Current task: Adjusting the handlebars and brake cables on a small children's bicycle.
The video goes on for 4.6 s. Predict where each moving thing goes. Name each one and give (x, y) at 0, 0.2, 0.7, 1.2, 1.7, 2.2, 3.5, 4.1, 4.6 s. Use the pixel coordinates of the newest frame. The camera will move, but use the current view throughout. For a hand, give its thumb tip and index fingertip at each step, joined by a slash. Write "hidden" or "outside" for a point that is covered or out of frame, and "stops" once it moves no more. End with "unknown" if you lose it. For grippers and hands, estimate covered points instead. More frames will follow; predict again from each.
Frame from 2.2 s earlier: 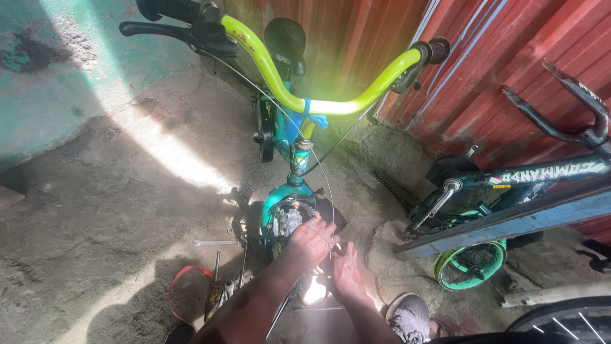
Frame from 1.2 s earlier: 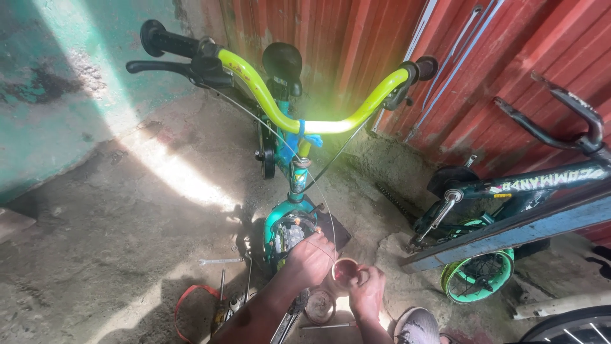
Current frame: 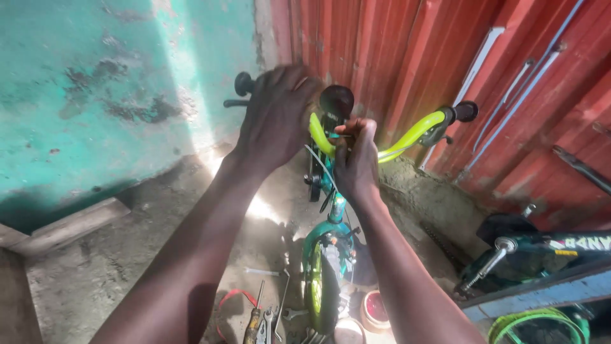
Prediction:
small teal children's bicycle with yellow handlebars: (337, 205) (327, 196) (316, 198) (318, 197) (319, 191) (329, 204) (314, 199) (319, 197) (322, 202)
thin steel brake cable: (327, 172) (327, 172) (302, 146) (277, 120) (297, 140) (365, 193) hidden (300, 148) (320, 189)
left hand: (320, 108)/(324, 96) (272, 103)/(286, 97) (255, 109)/(270, 99) (264, 116)/(270, 106) (264, 116)/(276, 114) (267, 123)/(277, 118) (254, 116)/(265, 93) (258, 117)/(271, 111) (251, 127)/(263, 112)
right hand: (345, 137)/(351, 122) (322, 130)/(326, 123) (288, 117)/(297, 102) (270, 124)/(278, 120) (317, 160)/(318, 159) (447, 300)/(449, 297) (270, 121)/(270, 123) (329, 195)/(325, 199) (371, 286)/(371, 286)

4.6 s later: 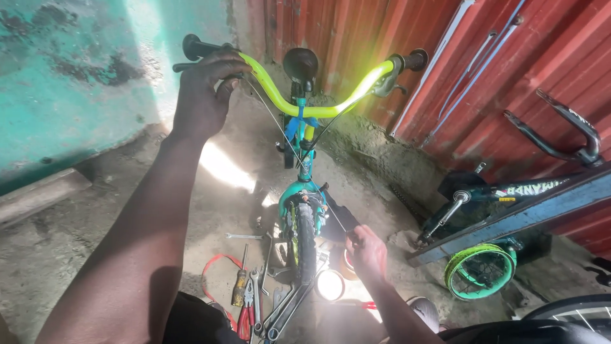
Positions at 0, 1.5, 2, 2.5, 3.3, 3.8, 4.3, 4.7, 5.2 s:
thin steel brake cable: (298, 158) (291, 138) (294, 135) (297, 126) (283, 127) (297, 126) stops
left hand: (237, 87)/(249, 71) (322, 188)/(302, 182) (320, 195)/(301, 180) (323, 196)/(304, 180) (318, 198)/(300, 181) (308, 203)/(302, 180) (313, 209)/(299, 182) (317, 209)/(299, 184) (326, 197)/(302, 183)
right hand: (351, 240)/(350, 240) (335, 254)/(337, 253) (358, 264)/(357, 262) (352, 258)/(372, 255) (319, 204)/(327, 185) (315, 197)/(313, 194) (319, 202)/(332, 184) (317, 201)/(329, 184) (366, 231)/(378, 232)

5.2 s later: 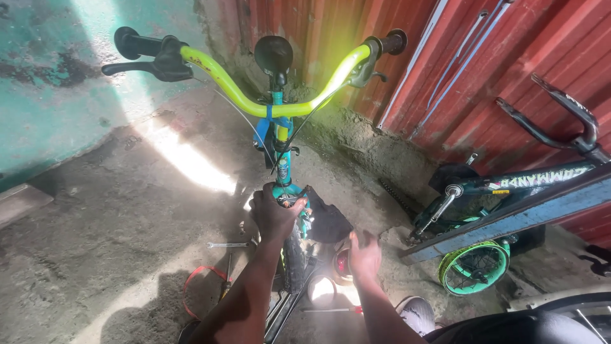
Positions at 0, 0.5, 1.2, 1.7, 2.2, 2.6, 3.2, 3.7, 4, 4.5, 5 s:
small teal children's bicycle with yellow handlebars: (284, 167) (281, 167) (282, 168) (281, 165) (279, 166) (281, 168) (269, 173) (266, 169) (264, 171) (269, 168) (269, 170)
thin steel brake cable: (253, 129) (251, 130) (253, 129) (249, 128) (246, 131) (247, 133) (223, 140) (243, 134) (243, 140) (258, 135) (243, 131)
left hand: (305, 200)/(277, 187) (302, 201)/(277, 188) (304, 200)/(276, 187) (302, 200)/(277, 187) (300, 201)/(275, 188) (301, 200)/(273, 187) (292, 212)/(267, 192) (247, 173)/(236, 151) (242, 148)/(237, 134) (260, 126)/(257, 123) (266, 133)/(268, 138)
right hand: (351, 234)/(365, 234) (349, 231)/(363, 224) (374, 164)/(391, 162) (355, 255)/(371, 254) (359, 269)/(368, 266) (316, 189)/(329, 182) (267, 128)/(286, 88) (299, 121)/(297, 97) (278, 124)/(280, 95) (280, 121)/(289, 98) (259, 127)/(270, 120)

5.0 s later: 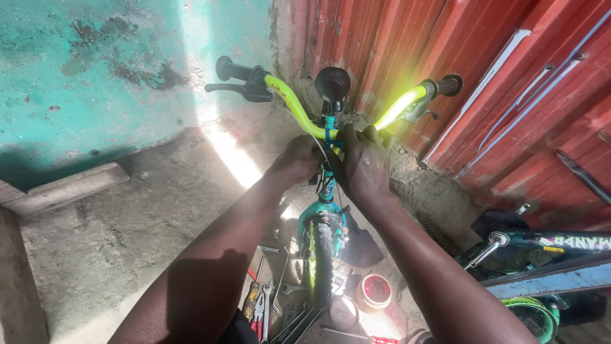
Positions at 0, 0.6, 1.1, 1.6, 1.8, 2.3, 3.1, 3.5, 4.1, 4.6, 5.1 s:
left hand: (327, 153)/(328, 157) (331, 137)/(332, 140) (332, 148)/(336, 139) (332, 148)/(330, 156) (328, 149)/(322, 156) (327, 159)/(324, 167) (323, 140)/(323, 147) (324, 143)/(325, 148) (325, 147)/(328, 153) (327, 152)/(326, 156) (260, 113)/(275, 114)
right hand: (328, 148)/(338, 143) (326, 140)/(332, 158) (330, 145)/(331, 140) (329, 148)/(332, 136) (329, 153)/(330, 136) (329, 152)/(325, 148) (327, 148)/(327, 159) (331, 151)/(332, 145) (330, 153)/(330, 124) (328, 156)/(333, 125) (329, 166)/(338, 125)

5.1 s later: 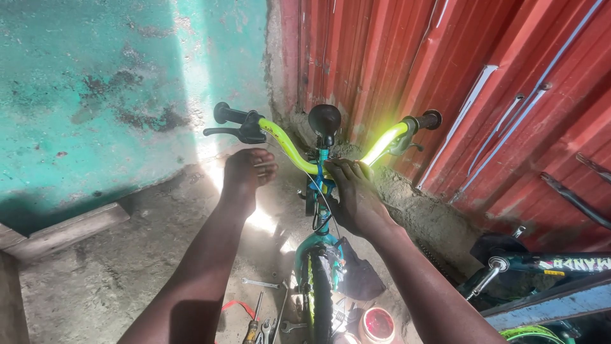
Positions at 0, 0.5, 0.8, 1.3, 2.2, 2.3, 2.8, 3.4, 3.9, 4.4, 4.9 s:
thin steel brake cable: (320, 192) (324, 181) (336, 154) (321, 161) (329, 171) (328, 172) (328, 171) (334, 173) (335, 180) (338, 187) (336, 200)
left hand: (253, 155)/(267, 155) (240, 131)/(253, 144) (244, 129)/(254, 142) (268, 131)/(275, 144) (312, 174)/(307, 177) (314, 176)/(313, 181) (316, 188)/(313, 188) (311, 176)/(304, 184) (314, 184)/(320, 190) (301, 184)/(302, 192) (284, 255)/(279, 249)
right hand: (319, 202)/(326, 164) (318, 180)/(325, 187) (342, 157)/(343, 169) (325, 167)/(328, 183) (331, 179)/(340, 184) (331, 179)/(342, 186) (331, 180)/(341, 188) (336, 180)/(343, 188) (334, 182)/(338, 183) (327, 189)/(330, 187) (320, 222)/(333, 188)

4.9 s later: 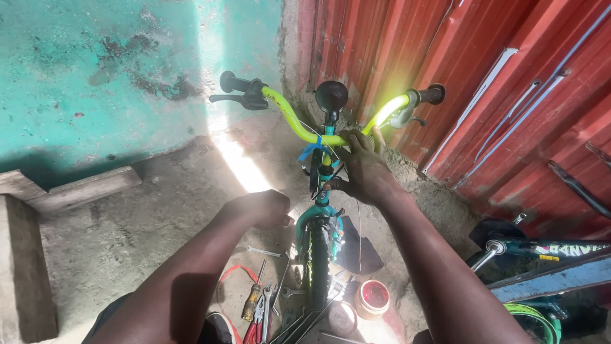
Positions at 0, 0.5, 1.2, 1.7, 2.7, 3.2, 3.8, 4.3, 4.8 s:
left hand: (287, 218)/(282, 213) (320, 239)/(300, 238) (345, 246)/(305, 230) (328, 243)/(305, 232) (327, 259)/(313, 243) (319, 273)/(304, 246) (329, 268)/(306, 242) (328, 261)/(304, 242) (327, 256)/(304, 243)
right hand: (323, 187)/(337, 156) (317, 179)/(338, 155) (313, 179)/(324, 151) (313, 180)/(330, 160) (324, 184)/(337, 149) (324, 180)/(341, 162) stops

